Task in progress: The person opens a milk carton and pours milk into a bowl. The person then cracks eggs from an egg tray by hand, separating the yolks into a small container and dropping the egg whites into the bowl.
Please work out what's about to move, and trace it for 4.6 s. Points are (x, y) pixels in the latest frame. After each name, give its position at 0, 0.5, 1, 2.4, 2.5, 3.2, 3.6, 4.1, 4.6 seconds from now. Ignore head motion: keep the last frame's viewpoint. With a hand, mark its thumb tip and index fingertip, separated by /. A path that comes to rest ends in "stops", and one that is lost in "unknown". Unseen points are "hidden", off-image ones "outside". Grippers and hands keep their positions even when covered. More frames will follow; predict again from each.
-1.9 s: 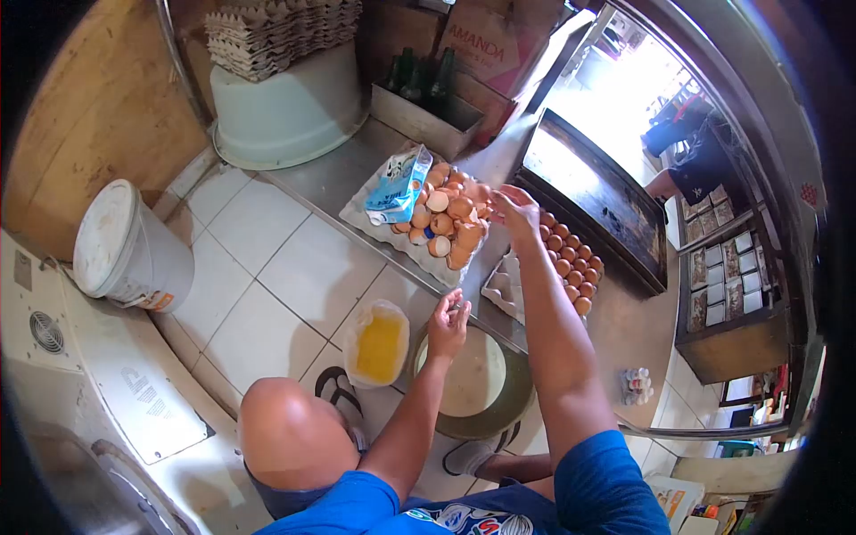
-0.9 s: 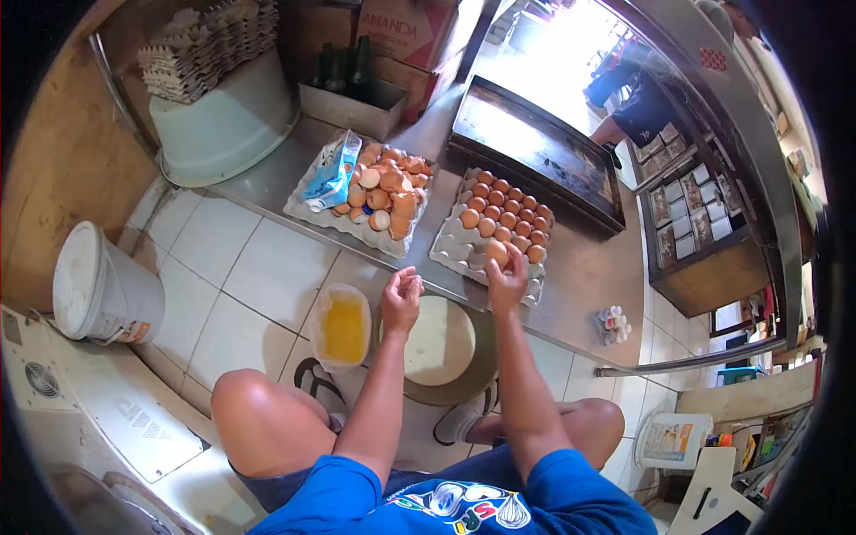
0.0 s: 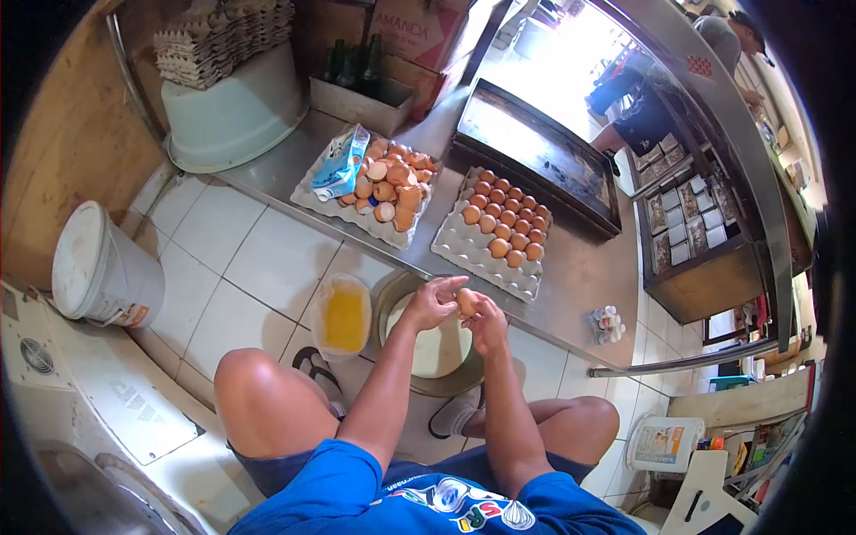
brown egg: (499, 247) (499, 247) (499, 247) (499, 247) (498, 246) (490, 293) (485, 294) (460, 306) (455, 306)
left hand: (454, 302)/(462, 282) (448, 314)/(455, 301) (440, 291)/(437, 280) (419, 262)/(415, 250) (423, 265)/(419, 252) (422, 267)/(422, 257) (431, 274)/(429, 261) (452, 309)/(461, 292) (447, 312)/(451, 298)
right hand: (475, 302)/(474, 293) (460, 317)/(461, 303) (467, 309)/(462, 301) (505, 225)/(509, 222) (496, 244)/(500, 235) (482, 297)/(496, 290) (480, 297)/(494, 287) (467, 308)/(465, 297) (456, 318)/(459, 299)

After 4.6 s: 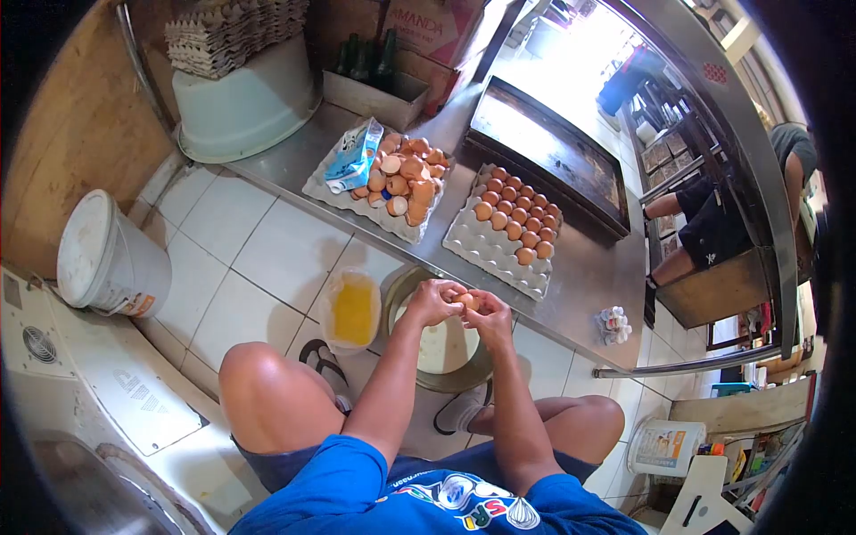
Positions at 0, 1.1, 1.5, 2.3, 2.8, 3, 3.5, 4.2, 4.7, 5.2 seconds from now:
brown egg: (465, 302) (460, 285) (459, 165) hidden hidden hidden hidden hidden hidden hidden
brown egg: (526, 255) (526, 255) (526, 255) (526, 255) (511, 266) (499, 286) (491, 293) (461, 298) (458, 297) (451, 295)
left hand: (458, 308)/(462, 294) (455, 293)/(461, 274) (430, 250)/(424, 229) (438, 260)/(436, 241) (441, 267)/(440, 252) (439, 268)/(438, 254) (445, 281)/(445, 267) (457, 304)/(462, 289) (446, 308)/(450, 298) (444, 286)/(444, 279)
right hand: (467, 314)/(470, 295) (472, 298)/(466, 280) (468, 173)/(458, 162) (529, 245)/(528, 242) (506, 274)/(518, 263) (488, 293)/(504, 281) (489, 298)/(505, 286) (466, 304)/(466, 292) (468, 310)/(466, 293) (460, 302)/(456, 287)

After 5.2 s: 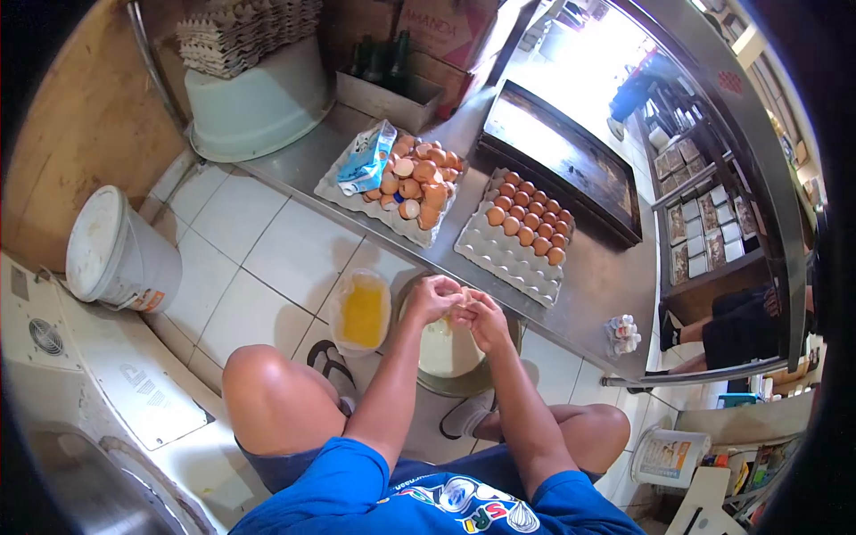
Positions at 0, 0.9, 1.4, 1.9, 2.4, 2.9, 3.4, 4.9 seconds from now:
clear plastic container: (360, 312) (371, 308) (375, 300) (382, 287) (384, 281) (377, 291) stops
brown egg: (495, 215) (495, 215) (492, 214) (461, 272) (451, 264) (399, 273) (385, 271) (389, 261)
left hand: (455, 291)/(455, 284) (343, 298)/(342, 296) (350, 302)/(347, 302) (363, 290)/(354, 281) (376, 281)/(368, 272) (389, 279)/(394, 261) (380, 278)/(381, 265) (370, 261)/(370, 255)
right hand: (470, 308)/(467, 292) (488, 181)/(490, 177) (496, 217)/(493, 204) (464, 268)/(472, 257) (446, 269)/(461, 249) (412, 270)/(407, 262) (397, 276)/(395, 263) (404, 264)/(400, 247)

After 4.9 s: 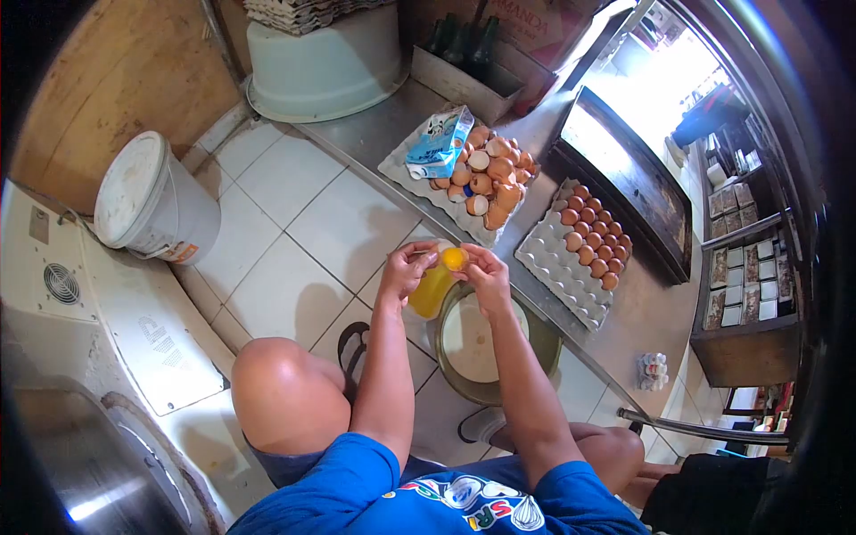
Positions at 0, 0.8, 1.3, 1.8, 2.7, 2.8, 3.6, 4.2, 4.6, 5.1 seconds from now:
brown egg: (451, 258) (468, 262) (498, 317) (509, 312) hidden hidden hidden hidden hidden hidden
brown egg: (574, 241) (574, 241) (574, 241) (574, 241) (574, 241) (574, 241) (584, 247) (538, 293) (486, 276) (445, 257)
left hand: (430, 254)/(431, 247) (446, 262)/(450, 258) (481, 315)/(476, 307) (501, 312)/(495, 305) (479, 260)/(478, 252) (478, 259)/(477, 252) (479, 266)/(479, 259) (477, 270)/(477, 262) (479, 287)/(488, 266) (442, 268)/(445, 248)
right hand: (466, 264)/(464, 245) (491, 268)/(485, 252) (516, 324)/(515, 318) (520, 310)/(514, 301) (517, 128)/(525, 124) (544, 147)/(550, 143) (575, 249)/(587, 241) (532, 291)/(548, 286) (497, 277)/(493, 268) (454, 267)/(453, 252)

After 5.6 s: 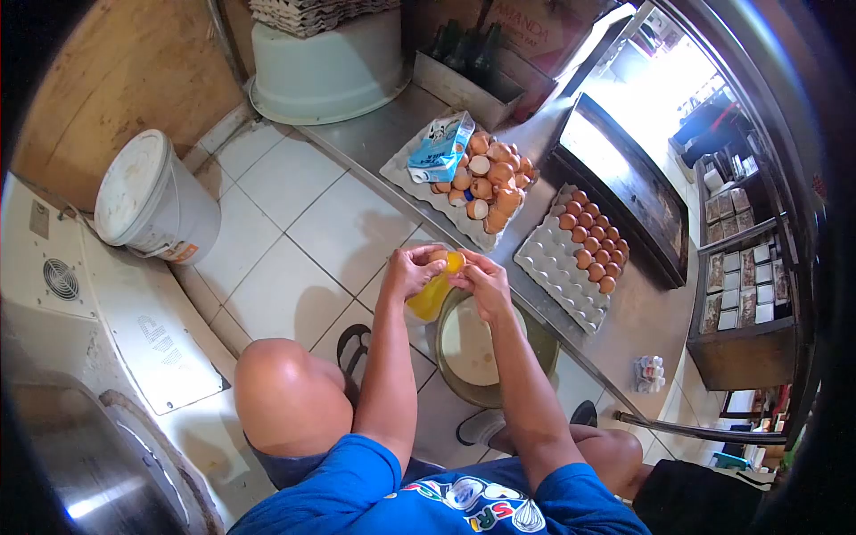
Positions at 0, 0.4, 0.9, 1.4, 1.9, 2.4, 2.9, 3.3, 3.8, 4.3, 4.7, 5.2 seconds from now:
brown egg: (449, 261) (456, 263) (462, 264) (483, 317) (479, 284) (492, 226) hidden hidden hidden hidden hidden hidden
brown egg: (567, 221) (567, 221) (567, 221) (567, 221) (567, 221) (567, 221) (568, 218) (569, 216) (532, 284) (520, 286) (476, 270) (449, 259)
left hand: (441, 267)/(441, 251) (442, 265)/(442, 249) (424, 276)/(417, 263) (429, 284)/(425, 276) (462, 275)/(463, 278) (455, 251)/(461, 249) (448, 248)/(451, 241) (448, 250)/(451, 243) (458, 256)/(462, 250) (474, 275)/(476, 259) (466, 279)/(474, 254) (446, 270)/(447, 251)
right hand: (465, 268)/(460, 253) (472, 270)/(465, 253) (475, 271)/(467, 252) (492, 319)/(490, 306) (494, 294)/(494, 284) (485, 231)/(487, 221) (563, 200)/(565, 193) (566, 217)/(573, 208) (522, 290)/(540, 278) (520, 292)/(528, 278) (491, 271)/(484, 261) (459, 273)/(457, 251)

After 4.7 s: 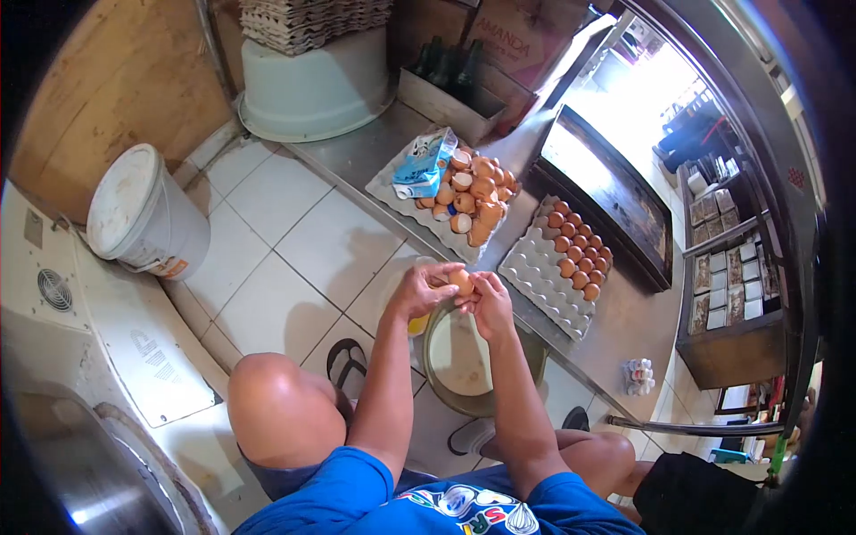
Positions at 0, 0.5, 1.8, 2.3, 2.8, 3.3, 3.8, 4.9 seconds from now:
brown egg: (460, 282) (434, 273) (448, 276) (474, 325) (458, 293) (486, 188) hidden hidden
brown egg: (562, 243) (562, 243) (562, 243) (562, 243) (562, 243) (562, 243) (562, 243) (517, 303)
left hand: (451, 291)/(458, 267) (431, 283)/(432, 265) (417, 277)/(414, 267) (416, 287)/(411, 280) (440, 286)/(437, 287) (431, 259)/(430, 256) (427, 267)/(425, 261) (451, 277)/(450, 269)
right hand: (475, 283)/(468, 273) (444, 285)/(442, 265) (459, 281)/(453, 265) (477, 325)/(471, 313) (467, 309)/(469, 291) (478, 197)/(486, 180) (562, 237)/(565, 231) (515, 309)/(528, 297)

